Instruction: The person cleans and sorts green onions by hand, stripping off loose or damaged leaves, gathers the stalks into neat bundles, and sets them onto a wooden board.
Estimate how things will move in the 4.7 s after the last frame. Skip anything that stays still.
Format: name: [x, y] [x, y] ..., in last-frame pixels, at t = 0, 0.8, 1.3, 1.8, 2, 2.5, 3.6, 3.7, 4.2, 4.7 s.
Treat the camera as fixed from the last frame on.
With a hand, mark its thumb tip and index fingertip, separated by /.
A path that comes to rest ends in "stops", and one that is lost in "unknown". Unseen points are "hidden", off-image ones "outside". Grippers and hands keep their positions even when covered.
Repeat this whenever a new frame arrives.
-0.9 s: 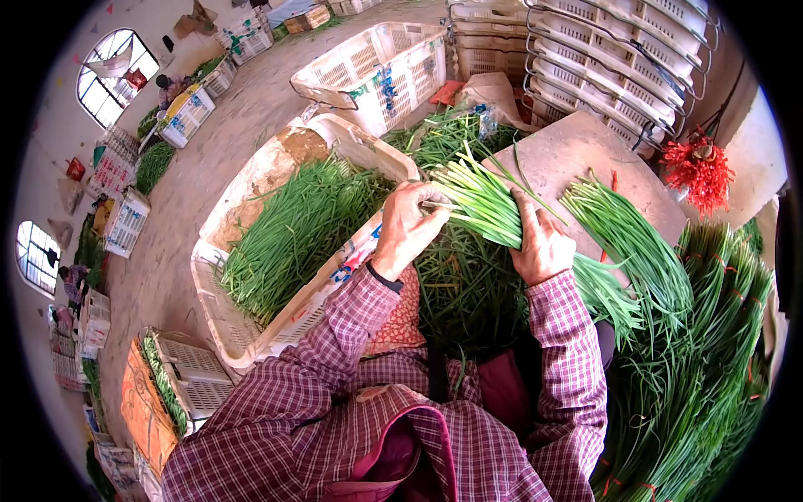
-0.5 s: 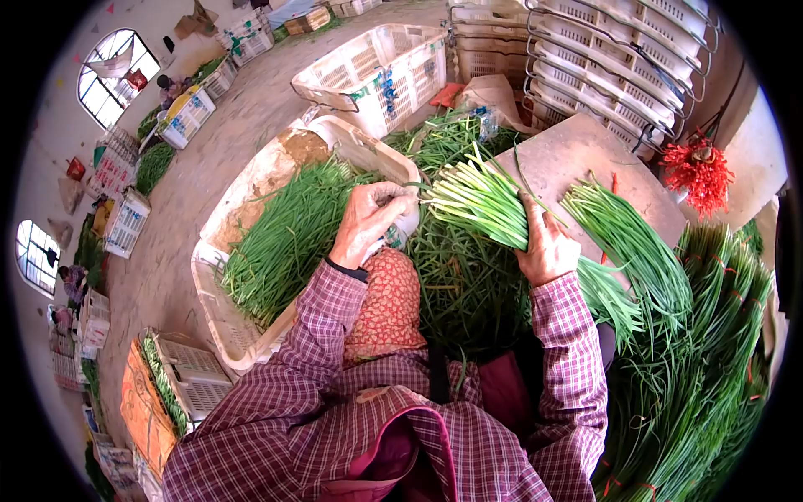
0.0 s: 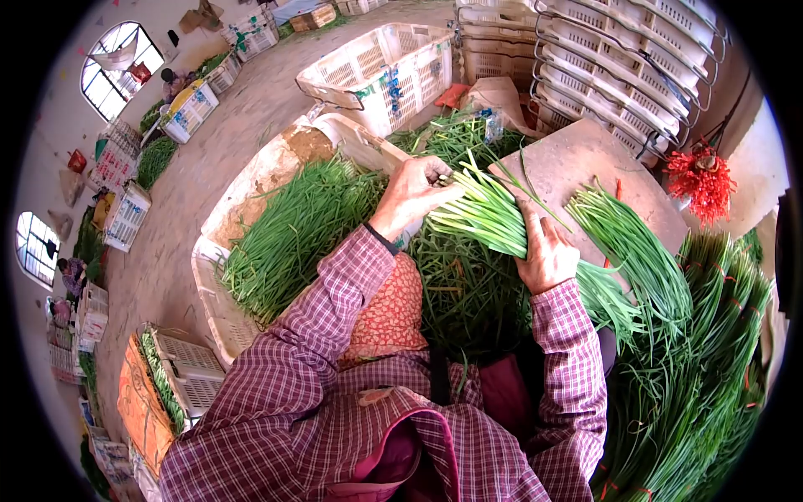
bunch of green onions with pale stems: [509, 228] [506, 235] [504, 239] [497, 241] [501, 195] [456, 211] [574, 167] [658, 136] [660, 199] [639, 213]
left hand: [461, 191]/[450, 182] [448, 197]/[448, 190] [442, 198]/[444, 188] [392, 180]/[405, 183] [382, 166]/[418, 172] [344, 136]/[397, 139] [333, 112]/[343, 107] [320, 140]/[333, 138] [298, 252]/[301, 254] [565, 201]/[560, 199]
right hand: [525, 251]/[523, 197] [520, 256]/[515, 204] [518, 261]/[513, 209] [505, 265]/[501, 212] [491, 239]/[496, 180] [484, 246]/[478, 204] [585, 197]/[589, 145] [664, 167]/[671, 116] [661, 223]/[672, 186] [628, 223]/[649, 202]

